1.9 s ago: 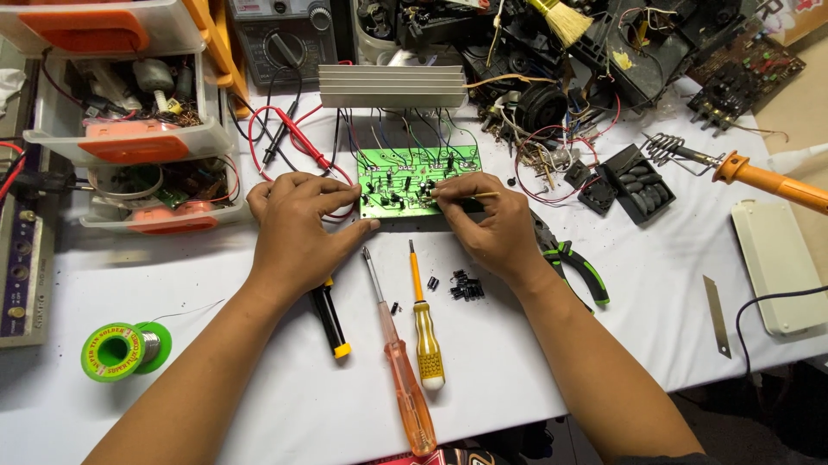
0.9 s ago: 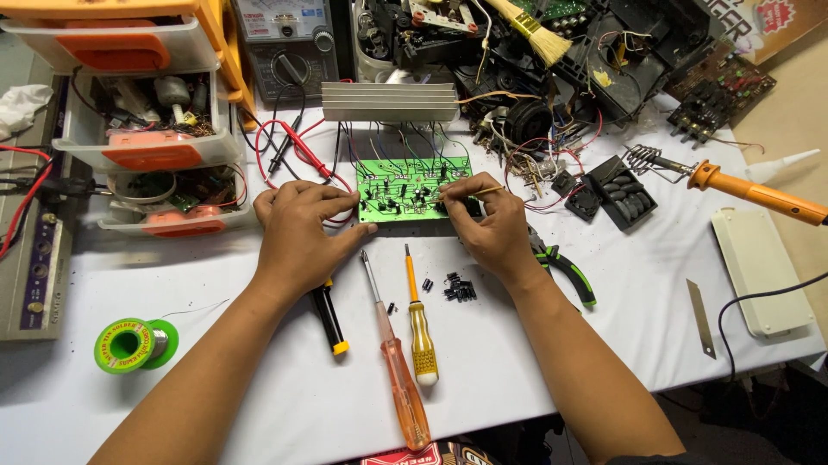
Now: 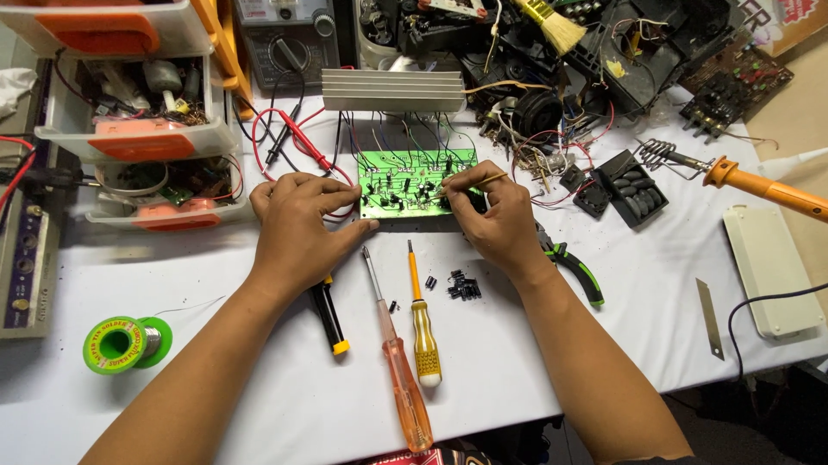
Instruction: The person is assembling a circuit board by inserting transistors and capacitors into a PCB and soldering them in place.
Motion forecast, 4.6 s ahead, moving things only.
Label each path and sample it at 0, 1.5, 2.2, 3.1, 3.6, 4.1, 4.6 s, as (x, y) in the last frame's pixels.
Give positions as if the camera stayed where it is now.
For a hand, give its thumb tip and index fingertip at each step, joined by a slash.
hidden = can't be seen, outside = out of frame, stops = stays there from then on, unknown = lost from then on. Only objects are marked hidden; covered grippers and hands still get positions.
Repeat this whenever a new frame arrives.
thin wooden stick: (474, 185) (470, 194) (464, 205) (483, 186) (484, 180) (477, 184) (480, 178)
right hand: (449, 190)/(449, 192) (443, 197)/(443, 197) (439, 207)/(440, 209) (457, 187)/(459, 189) stops

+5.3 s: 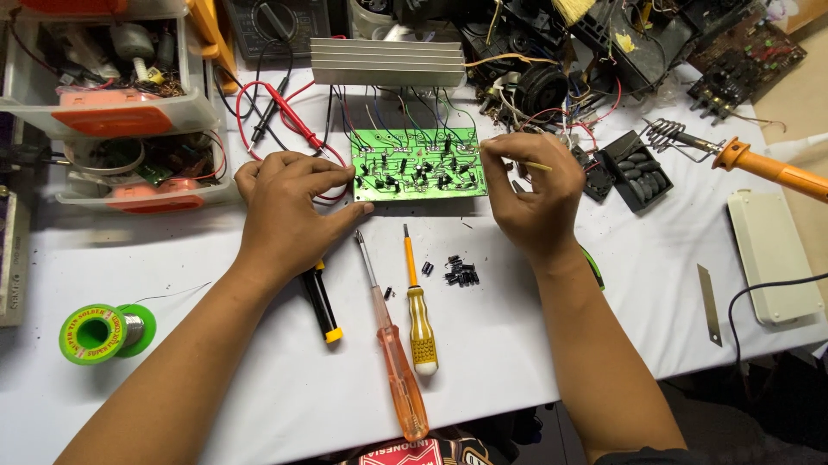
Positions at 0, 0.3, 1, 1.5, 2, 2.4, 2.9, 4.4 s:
thin wooden stick: (514, 160) (480, 172) (476, 169) stops
right hand: (485, 142)/(486, 149) (448, 175)/(451, 174) (451, 173)/(453, 177) (448, 171)/(454, 176) (450, 172)/(455, 177) (443, 172)/(450, 178) (448, 170)/(456, 174) (444, 175)/(452, 179)

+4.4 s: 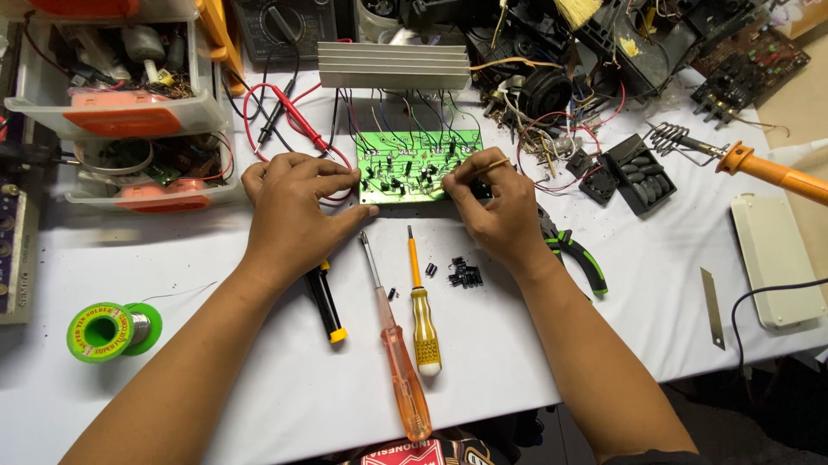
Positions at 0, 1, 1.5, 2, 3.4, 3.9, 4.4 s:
thin wooden stick: (476, 173) (475, 168) (472, 172) (523, 151) (487, 265) stops
left hand: (370, 208)/(362, 179) (370, 208)/(362, 178) (372, 209)/(362, 177) (371, 207)/(361, 177) (364, 184)/(357, 169) (351, 181)/(350, 162) (331, 169)/(319, 131)
right hand: (448, 177)/(456, 181) (445, 172)/(454, 177) (443, 176)/(453, 178) (501, 149)/(510, 145) (563, 243)/(534, 214) outside/(805, 232) (797, 170)/(777, 166)

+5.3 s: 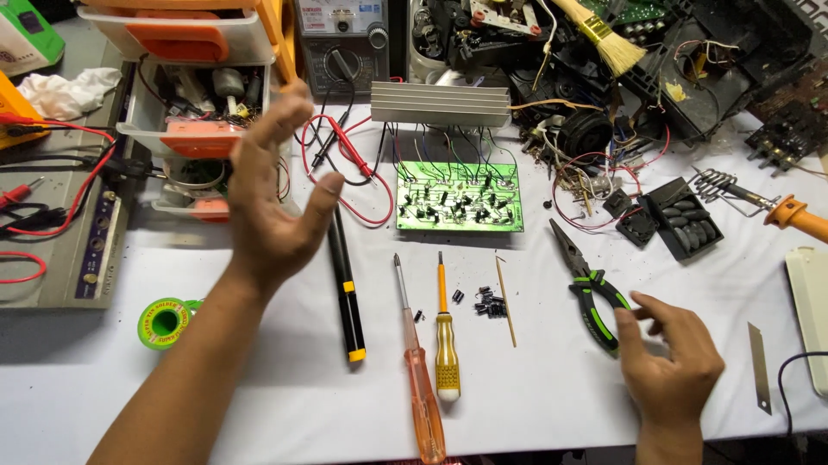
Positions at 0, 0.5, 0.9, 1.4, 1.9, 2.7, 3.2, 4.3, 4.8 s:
left hand: (334, 174)/(304, 109) (401, 237)/(391, 205) (428, 245)/(431, 209) (418, 247)/(422, 225) (414, 242)/(417, 227) (410, 243)/(411, 226) (411, 242)/(412, 226) (428, 252)/(427, 240) (433, 258)/(429, 253)
right hand: (623, 307)/(634, 298) (569, 324)/(591, 296) (502, 283)/(503, 283) (499, 316)/(501, 309) (512, 292)/(511, 295) (577, 185)/(583, 175) (507, 295)/(509, 297) (440, 254)/(433, 248) (438, 260)/(435, 257)

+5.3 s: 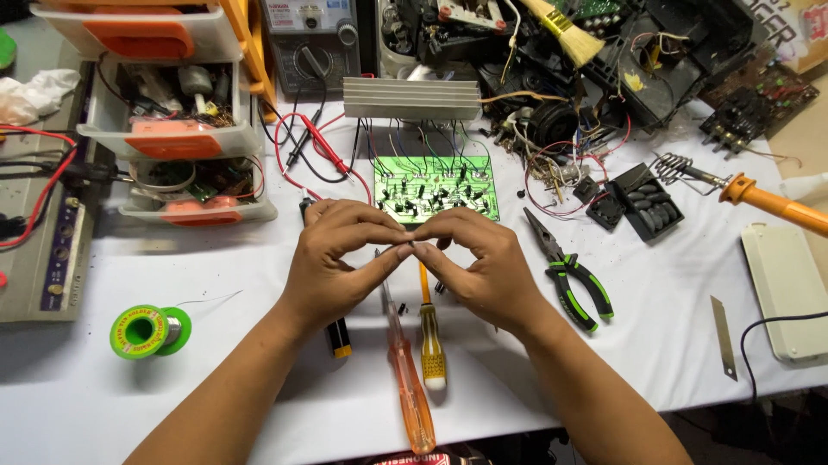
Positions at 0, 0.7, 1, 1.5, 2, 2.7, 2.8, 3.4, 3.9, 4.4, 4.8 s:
green and black needle-nose pliers: (563, 266) (565, 271) (582, 269) (533, 197) (484, 218) (465, 232) (465, 232) (476, 224) (474, 228) (469, 229) (466, 231)
small black capacitor: (411, 240) (382, 210) (377, 207) (380, 208) (382, 215) (383, 235) (383, 236) (387, 230) (383, 229) stops
left hand: (409, 248)/(406, 240) (380, 222)/(380, 203) (374, 216)/(375, 204) (373, 220)/(374, 203) (381, 228)/(378, 202) (382, 243)/(378, 214) (384, 247)/(380, 215) (379, 236)/(383, 222) (376, 233)/(381, 228) (374, 240)/(379, 220) (373, 240)/(380, 220)
right hand: (415, 242)/(410, 233) (559, 292)/(582, 259) (580, 288)/(593, 259) (521, 226)/(525, 167) (470, 211)/(469, 189) (462, 227)/(454, 212) (463, 226)/(453, 211) (477, 214)/(469, 204) (480, 217)/(467, 209) (474, 220)/(464, 214) (474, 222)/(462, 217)

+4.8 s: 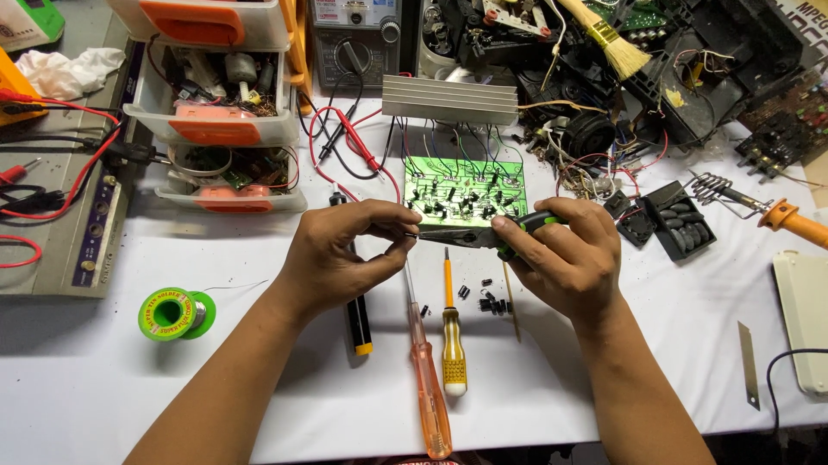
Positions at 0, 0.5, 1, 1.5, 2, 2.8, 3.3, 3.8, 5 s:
green and black needle-nose pliers: (503, 238) (502, 240) (502, 241) (504, 242) (503, 247) (504, 247) (510, 236) (507, 237) (545, 213)
small black capacitor: (413, 234) (415, 236) (416, 236) (418, 239) (419, 246) (418, 245) (416, 230) (417, 231) (396, 197)
left hand: (406, 239)/(417, 221) (405, 241)/(418, 228) (407, 241)/(419, 228) (407, 239)/(424, 230) (407, 244)/(429, 234) (410, 244)/(427, 233) (408, 231)/(423, 219) (407, 232)/(421, 228) (395, 200)/(393, 182)
right hand: (506, 228)/(497, 223) (504, 228)/(494, 225) (506, 230)/(493, 226) (509, 232)/(496, 229) (504, 234)/(493, 231) (508, 232)/(495, 231) (512, 225)/(501, 220) (514, 228)/(502, 221) (537, 208)/(540, 193)

